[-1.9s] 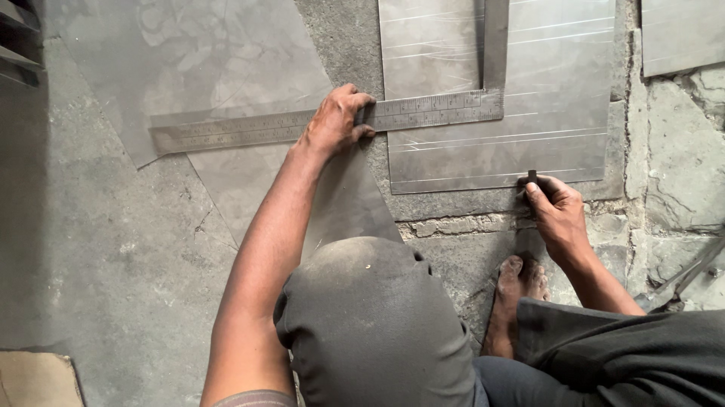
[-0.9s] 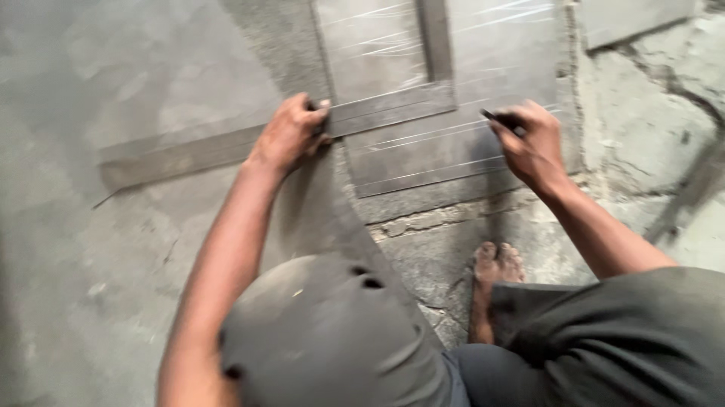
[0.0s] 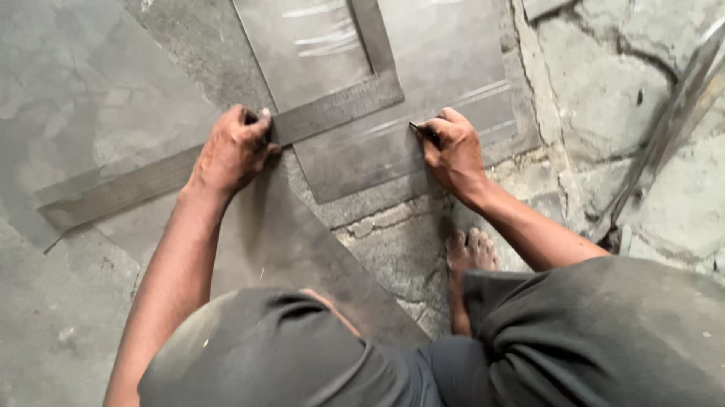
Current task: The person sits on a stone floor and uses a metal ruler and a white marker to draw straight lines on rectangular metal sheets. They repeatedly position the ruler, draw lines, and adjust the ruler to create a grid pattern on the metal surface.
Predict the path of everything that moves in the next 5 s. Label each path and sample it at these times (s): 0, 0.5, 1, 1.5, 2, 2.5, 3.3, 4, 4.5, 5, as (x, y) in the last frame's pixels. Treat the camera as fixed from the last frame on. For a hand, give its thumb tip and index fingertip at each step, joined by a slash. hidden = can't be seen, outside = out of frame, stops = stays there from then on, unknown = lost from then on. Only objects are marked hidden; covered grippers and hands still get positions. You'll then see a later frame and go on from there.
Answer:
L-shaped metal square ruler: (290, 125) (313, 172) (316, 174) (315, 172) (313, 171) (314, 174) (308, 123) (267, 156) (229, 181) (300, 116)
small dark marking tool: (421, 129) (460, 120) (422, 84) (419, 105) (420, 121) (429, 147) (493, 160) (506, 87) (502, 45) (469, 97)
rectangular metal sheet with scribed lines: (379, 68) (379, 68) (379, 68) (379, 68) (379, 68) (379, 68) (379, 68) (362, 37) (353, 33) (358, 52)
left hand: (274, 148)/(270, 114) (295, 202)/(303, 162) (294, 203)/(312, 163) (293, 203)/(312, 162) (290, 202)/(311, 162) (288, 200)/(309, 161) (299, 148)/(298, 107) (268, 181)/(250, 144) (231, 212)/(206, 183) (293, 139)/(286, 99)
right hand: (420, 129)/(423, 129) (461, 122)/(460, 119) (424, 84)/(422, 85) (421, 105)/(418, 107) (417, 120)/(428, 135) (423, 147)/(427, 152) (488, 168)/(488, 150) (508, 90)/(497, 78) (502, 48)/(488, 49) (466, 109)/(459, 100)

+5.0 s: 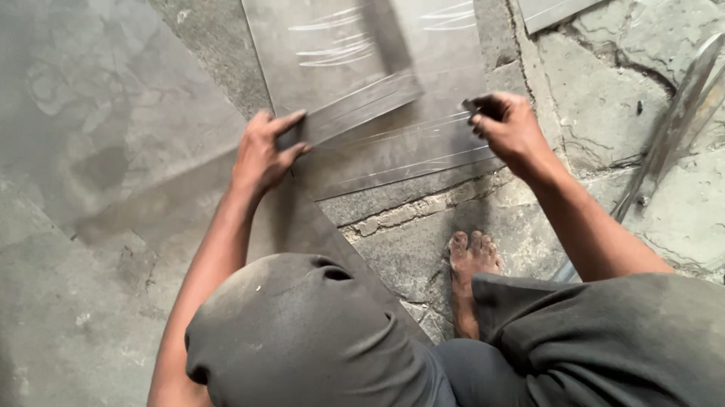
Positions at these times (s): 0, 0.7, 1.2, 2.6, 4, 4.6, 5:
L-shaped metal square ruler: (315, 128) (340, 111) (335, 115) (338, 123) stops
small dark marking tool: (476, 107) (431, 136) (427, 141) (421, 122) (419, 124) (423, 136) (422, 125)
left hand: (307, 149)/(302, 111) (327, 133)/(329, 94) (323, 135)/(325, 98) (326, 143)/(328, 107) stops
right hand: (473, 119)/(467, 111) (427, 142)/(422, 131) (430, 148)/(419, 135) (418, 123)/(417, 119) (419, 126)/(417, 123) (425, 138)/(421, 138) (422, 125)/(420, 124)

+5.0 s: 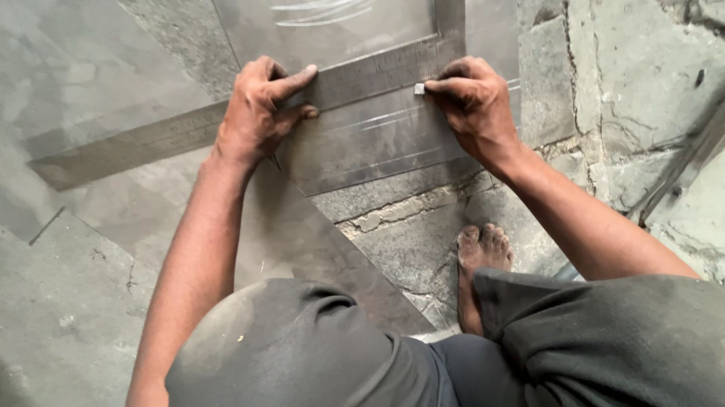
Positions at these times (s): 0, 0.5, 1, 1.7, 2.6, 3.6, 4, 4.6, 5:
L-shaped metal square ruler: (326, 88) (327, 80) (335, 80) (337, 80) (333, 80) (318, 115) (313, 170) stops
small dark marking tool: (429, 89) (434, 151) (451, 133) (460, 89) (449, 119) (479, 150) (492, 149) (444, 79) (424, 59)
left hand: (312, 113)/(314, 69) (312, 107)/(317, 59) (316, 107)/(331, 63) (312, 107)/(333, 63) (312, 104)/(330, 60) (293, 145)/(307, 103) (293, 201)/(303, 157) (292, 197)/(309, 156) (292, 194)/(309, 153)
right hand: (429, 89)/(426, 87) (434, 164)/(430, 157) (450, 143)/(444, 136) (457, 92)/(453, 87) (459, 114)/(449, 117) (470, 161)/(468, 149) (489, 158)/(492, 150) (449, 84)/(448, 79) (433, 63)/(423, 56)

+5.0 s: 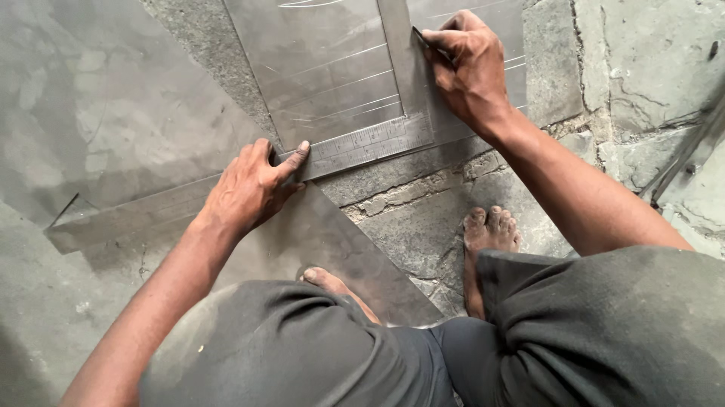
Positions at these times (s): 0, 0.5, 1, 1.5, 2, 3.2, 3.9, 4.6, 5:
L-shaped metal square ruler: (317, 159) (316, 161) (316, 161) (318, 158) (319, 155) (322, 157) (321, 153) (318, 156) (279, 212)
small dark marking tool: (423, 40) (439, 83) (449, 117) (443, 58) (430, 36) (465, 63) (449, 100) outside outside
rectangular metal sheet with scribed lines: (379, 57) (379, 57) (379, 57) (379, 57) (379, 57) (379, 57) (379, 57) outside outside
left hand: (298, 187)/(311, 145) (297, 190)/(309, 148) (298, 191)/(309, 147) (301, 187)/(312, 143) (300, 183)/(313, 142) (302, 182)/(318, 141) (301, 179)/(314, 138) (302, 186)/(301, 141) (241, 206)/(206, 170)
right hand: (432, 43)/(421, 36) (446, 91)/(437, 86) (459, 130)/(447, 112) (451, 65)/(442, 58) (442, 46)/(430, 43) (469, 61)/(461, 58) (462, 101)/(449, 92) (502, 8)/outside outside

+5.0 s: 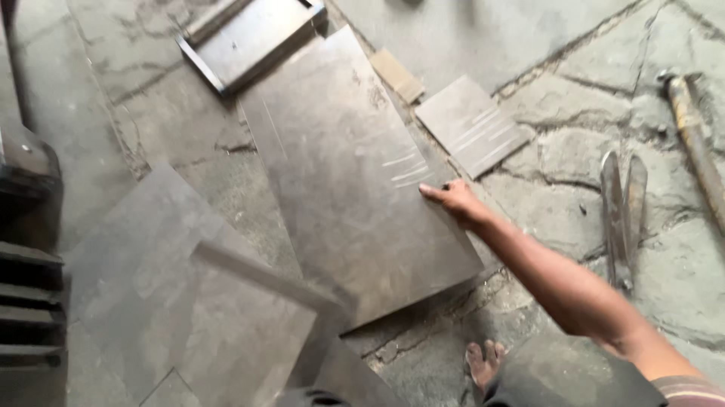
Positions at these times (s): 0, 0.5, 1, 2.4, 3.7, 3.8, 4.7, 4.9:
L-shaped metal square ruler: (306, 371) (261, 384) (262, 311) (303, 294) (299, 300) (299, 301) (314, 333) (317, 335)
small dark marking tool: (446, 188) (431, 240) (416, 292) (408, 271) (379, 248) (372, 250) (414, 264) (409, 259)
rectangular metal sheet with scribed lines: (353, 181) (373, 174) (344, 218) (355, 252) stops
left hand: (276, 366)/(255, 338) (252, 403)/(225, 381) (269, 336)/(247, 311) (300, 317)/(299, 288) (295, 323)/(294, 292) (295, 324)/(293, 293) (308, 358)/(306, 325) (314, 367)/(310, 328)
right hand: (422, 186)/(431, 198) (470, 206)/(461, 213) (409, 290)/(412, 296) (409, 278)/(401, 271) (377, 248)/(382, 246) (371, 250)/(373, 251) (412, 266)/(412, 266) (408, 263)/(408, 261)

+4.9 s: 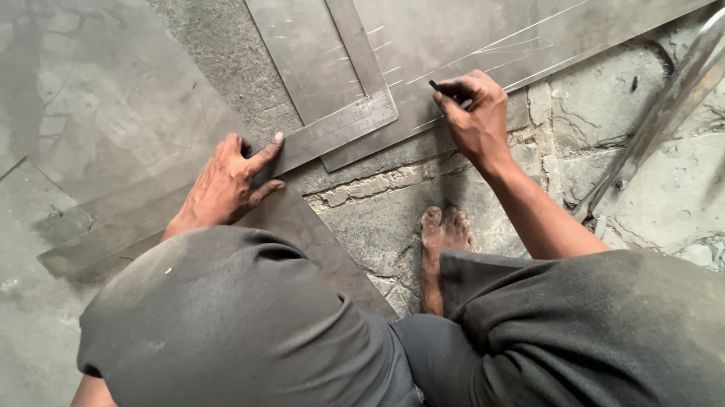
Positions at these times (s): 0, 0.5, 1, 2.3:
small dark marking tool: (442, 89) (411, 72) (384, 29) (402, 109)
right hand: (439, 94)/(438, 91) (413, 74)/(412, 76) (394, 30)/(385, 30) (401, 107)/(401, 109)

